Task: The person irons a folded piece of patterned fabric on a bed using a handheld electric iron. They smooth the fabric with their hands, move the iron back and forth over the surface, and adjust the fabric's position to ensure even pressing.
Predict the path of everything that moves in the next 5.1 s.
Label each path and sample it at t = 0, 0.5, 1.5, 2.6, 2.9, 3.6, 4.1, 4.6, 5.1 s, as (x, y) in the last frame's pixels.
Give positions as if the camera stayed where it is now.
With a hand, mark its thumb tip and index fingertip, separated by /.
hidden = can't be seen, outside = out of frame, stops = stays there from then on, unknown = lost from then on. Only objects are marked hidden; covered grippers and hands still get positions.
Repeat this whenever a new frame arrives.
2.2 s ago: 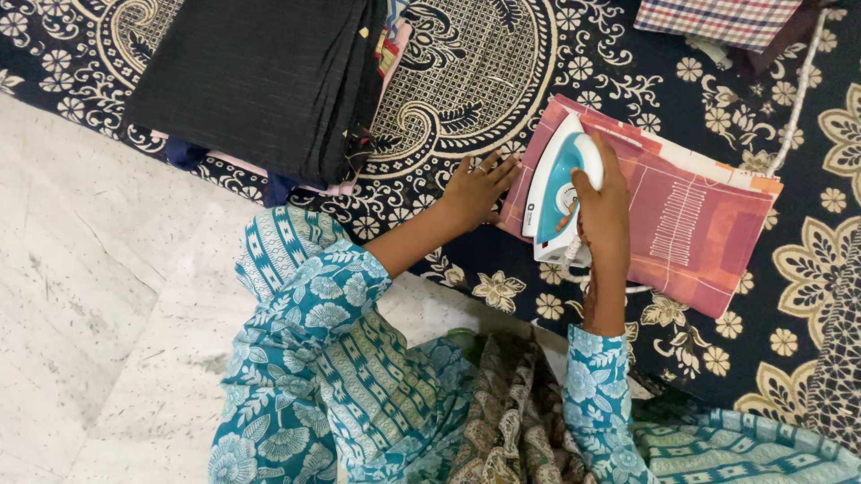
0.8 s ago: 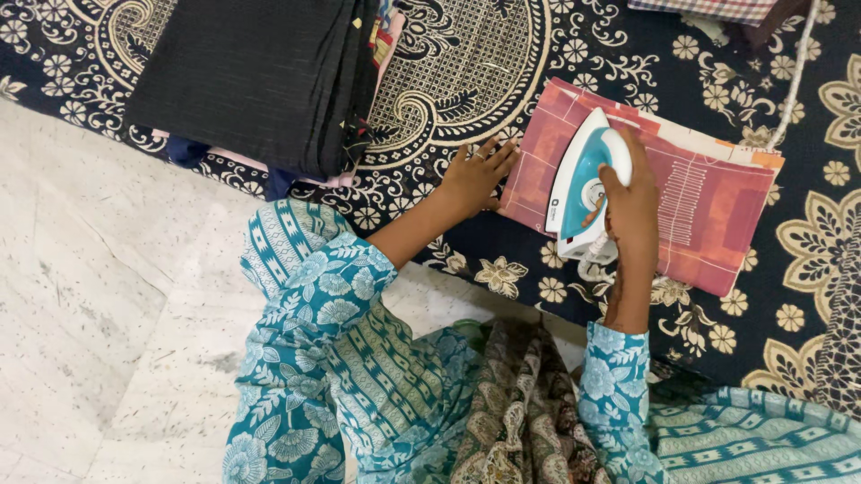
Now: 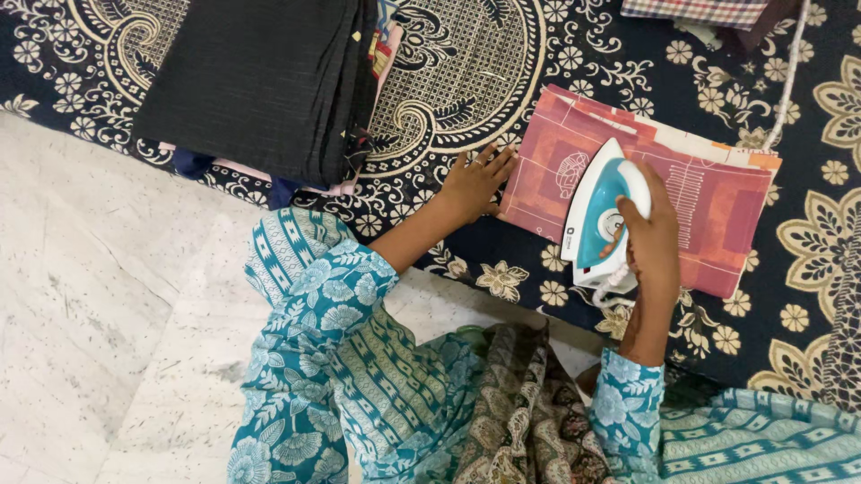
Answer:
white and teal electric iron: (604, 214) (627, 218) (662, 212) (688, 225) (693, 218) (696, 233) stops
right hand: (622, 199)/(637, 159) (645, 202)/(662, 164) (684, 196)/(704, 164) (712, 205)/(729, 175) (723, 203)/(737, 170) (725, 219)/(737, 187) (764, 317)/(763, 309) (697, 301)/(706, 307) (686, 294)/(710, 291)

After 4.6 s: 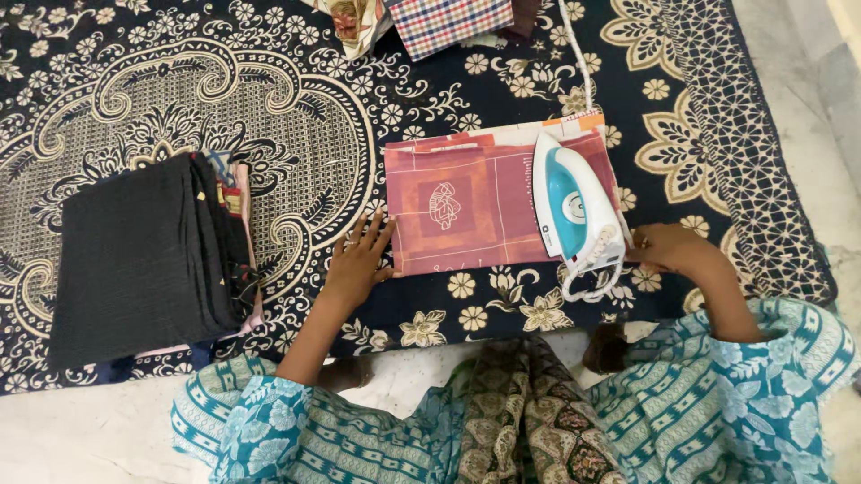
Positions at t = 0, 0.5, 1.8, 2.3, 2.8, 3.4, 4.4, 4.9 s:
white and teal electric iron: (573, 203) (573, 203) (564, 183) (581, 186) (610, 192) (636, 204) (643, 242) (643, 242)
left hand: (397, 274)/(392, 219) (395, 274)/(392, 219) (396, 274)/(390, 220) (396, 275)/(391, 220) (396, 275)/(391, 220) (396, 274)/(388, 218) (417, 271)/(438, 239) (413, 254)/(419, 232)
right hand: (627, 257)/(642, 257) (621, 252)/(643, 237) (584, 193)/(595, 144) (606, 192)/(620, 145) (643, 202)/(664, 148) (674, 210)/(700, 155) (599, 246)/(592, 219) (561, 250)/(558, 221)

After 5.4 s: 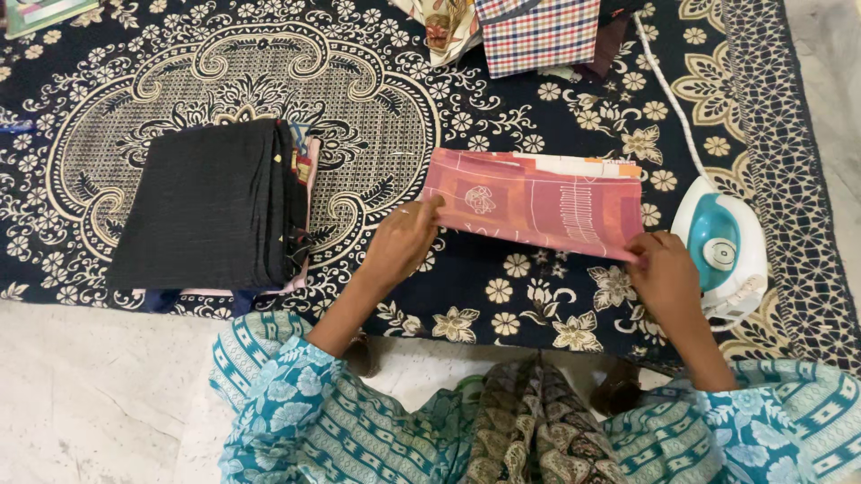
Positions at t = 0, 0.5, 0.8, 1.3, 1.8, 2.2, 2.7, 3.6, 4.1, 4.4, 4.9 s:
white and teal electric iron: (718, 247) (718, 247) (718, 247) (718, 247) (718, 247) (682, 239) (581, 199) (561, 149) (564, 172) (562, 166) (577, 129)
folded pink patterned fabric: (533, 202) (573, 253) (552, 244) (527, 212) (514, 209) (517, 208) (515, 210) (508, 206) stops
left hand: (433, 221)/(438, 200) (406, 219)/(366, 178) (403, 181)/(363, 152) (411, 200)/(391, 176) (427, 241)/(398, 215) (430, 247)/(405, 212) (428, 260)/(397, 215) (407, 277)/(406, 205) (407, 275)/(406, 207) stops
right hand: (629, 262)/(632, 247) (704, 246)/(715, 236) (680, 206)/(691, 191) (628, 239)/(652, 200) (708, 239)/(762, 199) (704, 226)/(737, 199) (627, 229)/(645, 189) (584, 235)/(621, 170) (598, 251)/(628, 183) (593, 241)/(624, 186) (603, 220)/(632, 172)

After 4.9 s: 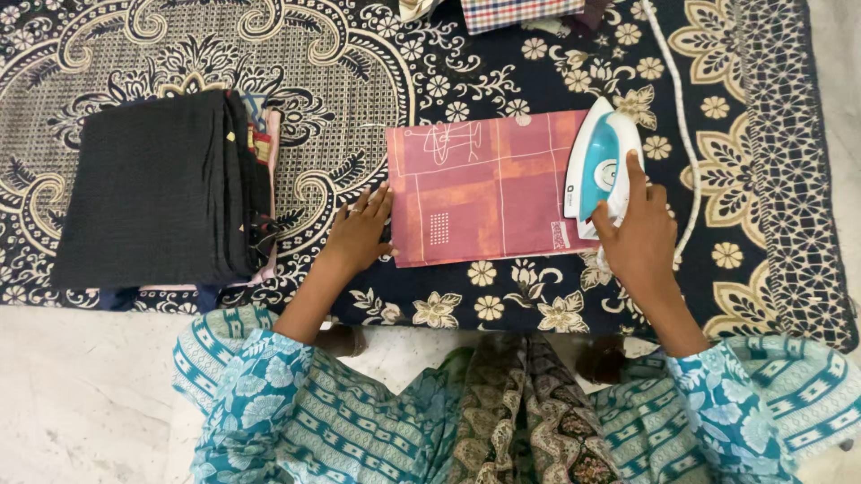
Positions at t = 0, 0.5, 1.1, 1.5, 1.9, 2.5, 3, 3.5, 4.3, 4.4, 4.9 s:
white and teal electric iron: (603, 168) (608, 158) (597, 175) (590, 182) (566, 220) (545, 212) (528, 222) (520, 228) (511, 217) (512, 204) (486, 223)
right hand: (600, 205)/(636, 153) (605, 187)/(636, 151) (600, 202)/(642, 142) (601, 206)/(630, 149) (576, 245)/(605, 189) (560, 239)/(577, 182) (549, 244)/(561, 185) (535, 252)/(552, 191) (533, 234)/(540, 177) (536, 219)/(542, 161) (514, 231)/(518, 175)

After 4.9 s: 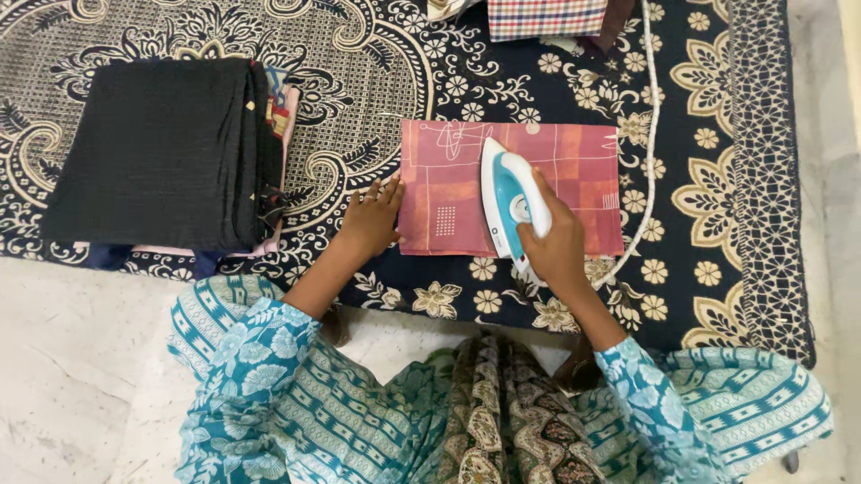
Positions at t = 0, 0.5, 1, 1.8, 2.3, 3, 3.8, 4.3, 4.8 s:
white and teal electric iron: (514, 202) (498, 197) (488, 194) (467, 165) (463, 172) (445, 172) (431, 183) (417, 169) (412, 171)
left hand: (399, 242)/(401, 181) (404, 250)/(401, 191) (409, 259)/(402, 201) (411, 268)/(407, 216) (409, 266)/(404, 217) (411, 262)/(405, 212) (411, 267)/(406, 216) (411, 266)/(403, 214) (413, 279)/(402, 230)
right hand: (526, 221)/(536, 167) (505, 211)/(522, 157) (498, 210)/(513, 157) (481, 172)/(492, 124) (478, 186)/(488, 136) (459, 183)/(468, 133) (446, 200)/(452, 148) (432, 178)/(438, 127) (427, 179)/(432, 127)

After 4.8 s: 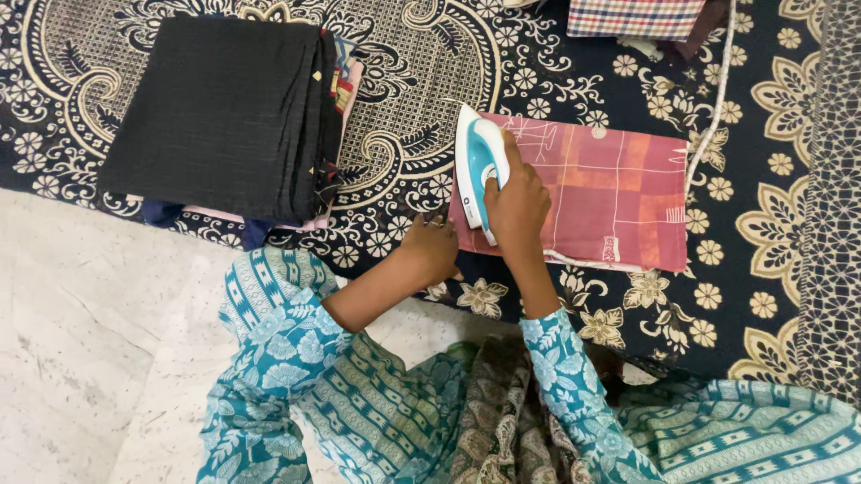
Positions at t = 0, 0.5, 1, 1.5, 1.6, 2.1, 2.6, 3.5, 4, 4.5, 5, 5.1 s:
white and teal electric iron: (480, 172) (474, 189) (468, 196) (466, 208) (468, 202) (478, 199) (492, 195) (507, 176) (527, 173) (551, 173) (571, 180) (574, 188)
left hand: (459, 280)/(453, 228) (454, 295)/(448, 261) (455, 295)/(448, 259) (459, 285)/(447, 263) (458, 281)/(448, 250) (459, 284)/(448, 233) (462, 280)/(443, 250) (458, 238)/(464, 175) stops
right hand: (495, 182)/(510, 130) (487, 203)/(500, 152) (483, 212)/(495, 159) (481, 226)/(491, 174) (482, 213)/(494, 163) (494, 209)/(504, 157) (507, 208)/(521, 155) (522, 185)/(538, 133) (543, 184)/(560, 133) (566, 184)/(587, 132) (585, 190)/(607, 140) (588, 199)/(610, 150)

